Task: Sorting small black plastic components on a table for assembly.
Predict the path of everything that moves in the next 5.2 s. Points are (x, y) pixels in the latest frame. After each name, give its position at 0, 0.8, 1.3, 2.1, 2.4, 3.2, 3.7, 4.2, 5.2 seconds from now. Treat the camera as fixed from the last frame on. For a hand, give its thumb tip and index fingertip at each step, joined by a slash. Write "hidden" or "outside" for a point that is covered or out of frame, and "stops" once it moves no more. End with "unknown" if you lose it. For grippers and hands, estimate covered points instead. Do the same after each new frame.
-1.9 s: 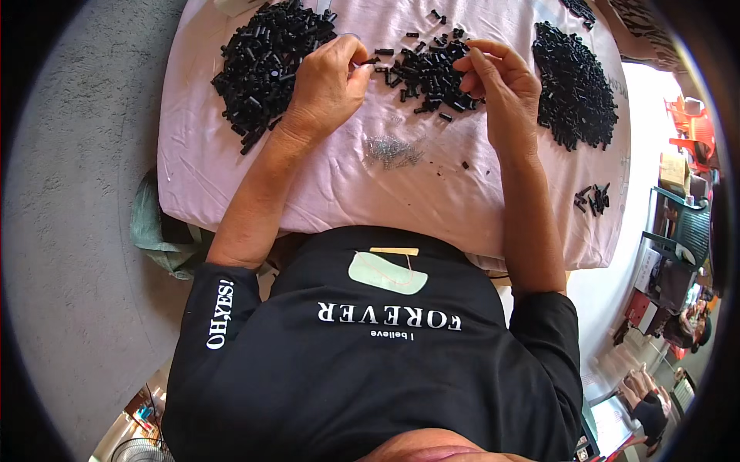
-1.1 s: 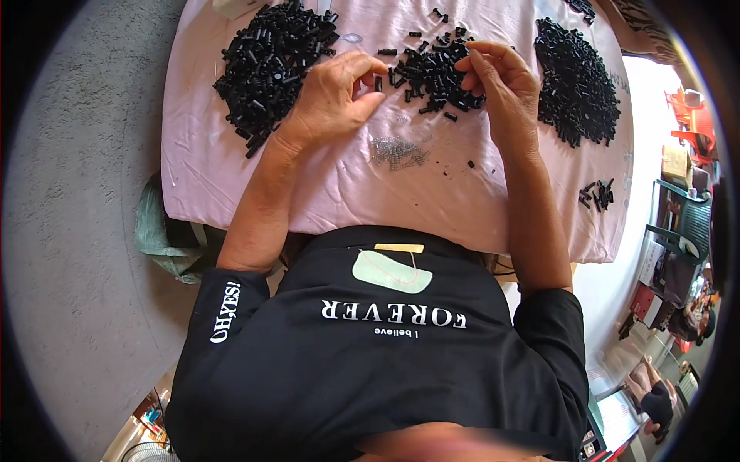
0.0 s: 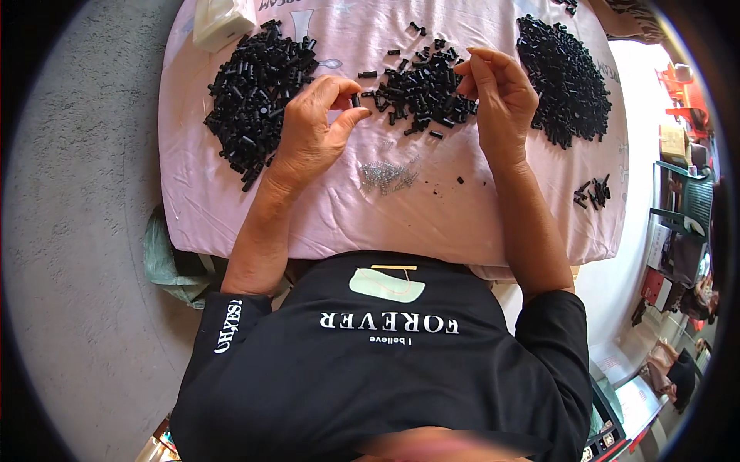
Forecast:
black plastic tube: (356, 100) (292, 70) hidden hidden hidden hidden hidden hidden hidden
black plastic tube: (368, 75) (368, 75) (369, 75) (410, 91) (411, 95) (412, 92) (414, 93) (414, 98) (255, 64)
left hand: (366, 112)/(356, 91) (307, 74)/(294, 59) (358, 75)/(363, 68) (402, 97)/(408, 84) (411, 104)/(419, 85) (415, 101)/(415, 73) (416, 104)/(421, 74) (415, 108)/(419, 84) (264, 61)/(261, 44)

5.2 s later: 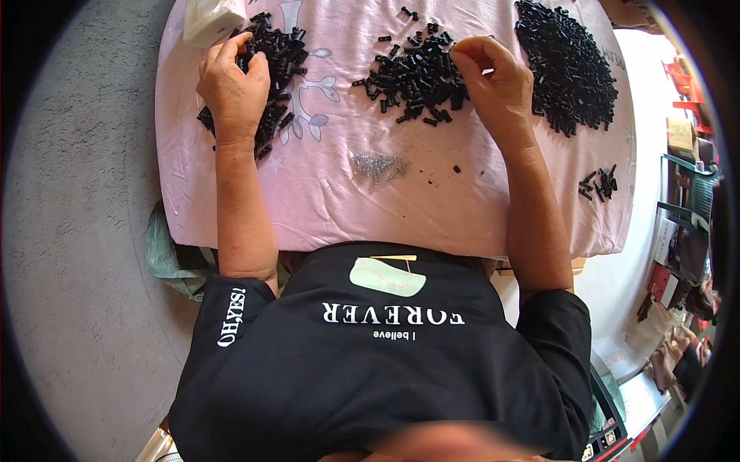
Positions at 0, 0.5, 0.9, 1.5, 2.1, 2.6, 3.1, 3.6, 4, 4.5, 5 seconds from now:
black plastic tube: hidden hidden hidden (379, 71) (345, 48) (263, 46) hidden hidden hidden hidden hidden
black plastic tube: hidden hidden hidden hidden hidden hidden hidden (381, 68) (383, 65) (408, 68) (470, 44)
left hand: (255, 54)/(251, 37) (350, 67)/(355, 58) (380, 86)/(383, 76) (382, 79)/(385, 59) (356, 58)/(358, 39) (277, 49)/(264, 39) (368, 58)/(379, 48) (379, 70)/(378, 59) (378, 66)/(380, 54) (400, 79)/(398, 65) (407, 114)/(421, 110)
right hand: (456, 54)/(456, 49) (447, 62)/(444, 54) (417, 91)/(421, 67) (412, 100)/(423, 75) (417, 80)/(431, 62) (437, 70)/(432, 61) (432, 96)/(410, 89) (438, 89)/(426, 75) (436, 88)/(430, 75) (420, 74)/(419, 61) (480, 40)/(468, 37)

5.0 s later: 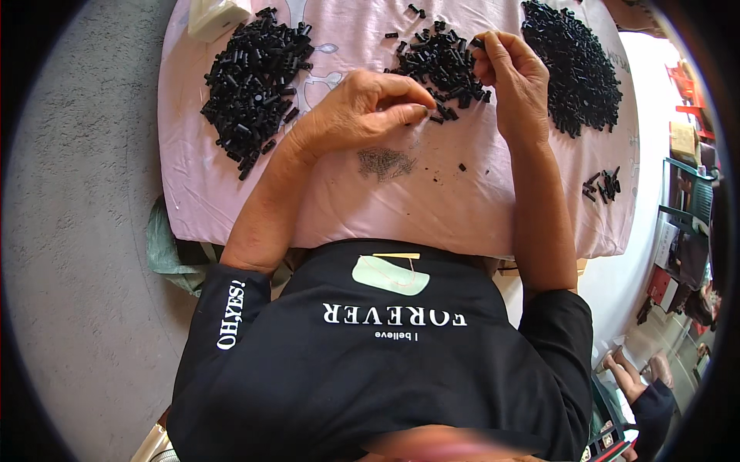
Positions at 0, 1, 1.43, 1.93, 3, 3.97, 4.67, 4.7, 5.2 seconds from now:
black plastic tube: (478, 43) (484, 38) (485, 36) (481, 33) (473, 41) (450, 44) (458, 44) stops
left hand: (413, 111)/(427, 107) (433, 88)/(442, 64) (417, 72)/(414, 36) (412, 73)/(406, 36) (409, 36)/(410, 28) (391, 48)/(392, 36) (394, 91)/(395, 75) (396, 91)/(397, 74) (386, 100)/(390, 94)
right hand: (487, 39)/(475, 35) (492, 37)/(484, 33) (494, 37)/(489, 30) (489, 41)/(487, 30) (483, 39)/(471, 34) (461, 51)/(453, 40) (471, 44)/(458, 41) stops

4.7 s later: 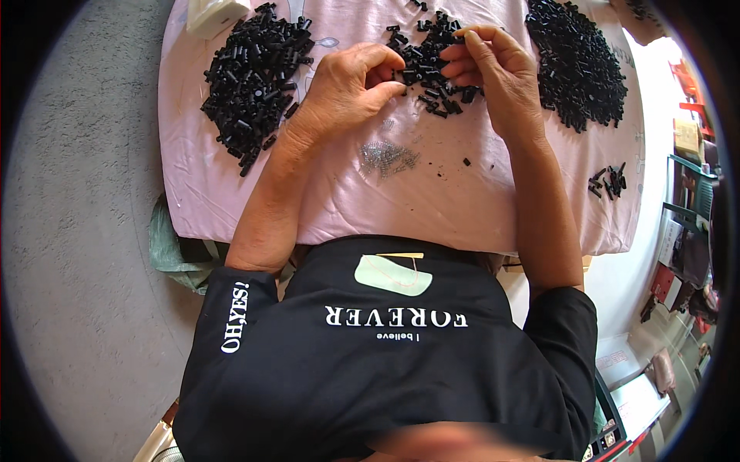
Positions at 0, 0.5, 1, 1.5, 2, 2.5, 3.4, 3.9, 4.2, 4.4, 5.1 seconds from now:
black plastic tube: (459, 39) (461, 41) (430, 54) (410, 71) (412, 81) (446, 44) (441, 48) (440, 48) (437, 49) (438, 49) (427, 57)
tiny metal spring: hidden hidden (392, 115) (401, 73) hidden hidden hidden hidden hidden hidden hidden
small black plastic pin: hidden hidden hidden hidden hidden hidden hidden hidden hidden (380, 45) (416, 57)
left hand: (398, 85)/(399, 68) (388, 95)/(393, 88) (385, 116)/(384, 108) (391, 77)/(391, 71) (400, 83)/(398, 78) (375, 38)/(381, 29) (391, 21)/(399, 18) (379, 38)/(387, 28) (377, 37)/(383, 33) (375, 41)/(386, 32) (414, 65)/(417, 53)
right hand: (471, 38)/(457, 36) (470, 36)/(457, 35) (440, 53)/(428, 47) (421, 68)/(407, 65) (418, 74)/(404, 77) (458, 44)/(443, 41) (449, 46)/(435, 44) (447, 46)/(434, 43) (446, 47)/(431, 43) (446, 47)/(430, 44) (440, 52)/(422, 50)

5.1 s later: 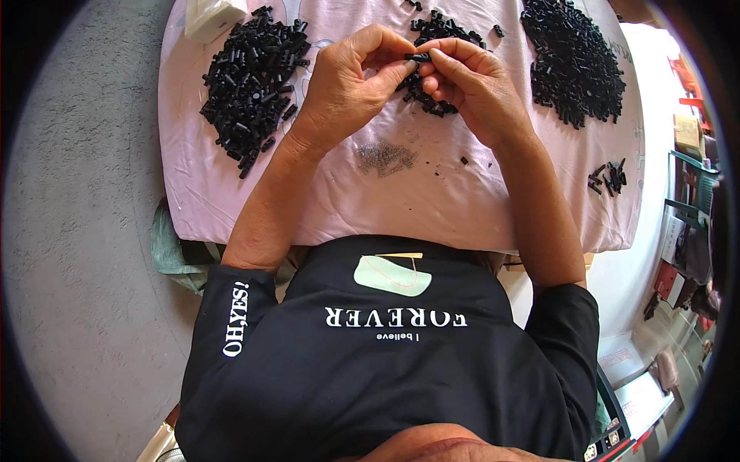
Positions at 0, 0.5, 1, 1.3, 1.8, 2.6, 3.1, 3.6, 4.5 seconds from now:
left hand: (409, 65)/(411, 53) (408, 68)/(404, 62) (409, 73)/(402, 66) (411, 61)/(412, 53) (412, 73)/(409, 64) (409, 70)/(406, 64) (410, 78)/(410, 71) (412, 82)/(413, 78) (416, 89)/(412, 68)

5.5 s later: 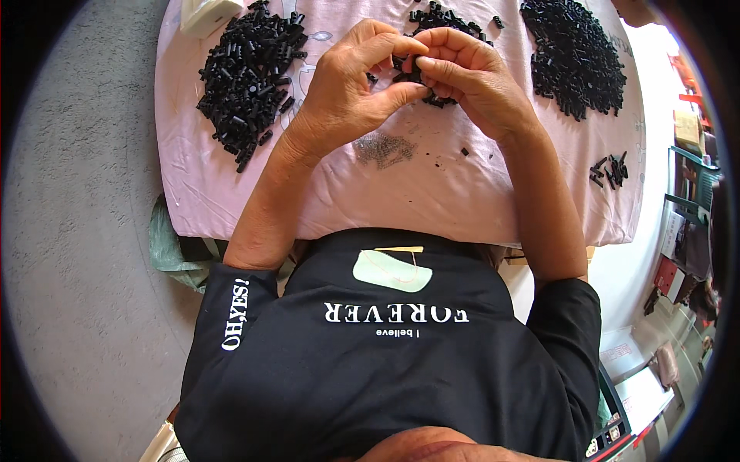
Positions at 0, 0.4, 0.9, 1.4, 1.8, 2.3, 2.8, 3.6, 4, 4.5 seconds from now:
black plastic tube: (416, 67) (419, 70) (416, 73) (400, 47) (245, 42) hidden hidden hidden hidden hidden
left hand: (417, 91)/(424, 51) (425, 91)/(425, 56) (422, 89)/(427, 60) (405, 62)/(404, 35) (258, 31)/(251, 19) (374, 64)/(375, 49) (378, 59)/(367, 51) (368, 54)/(368, 47) (369, 82)/(369, 72) (375, 79)/(374, 71)
right hand: (425, 61)/(412, 44) (426, 60)/(414, 43) (418, 64)/(412, 54) (434, 45)/(419, 37) (425, 49)/(419, 50) (433, 44)/(428, 43) (434, 44)/(429, 33) (434, 41)/(426, 39) (437, 40)/(429, 39) (456, 32)/(446, 24)

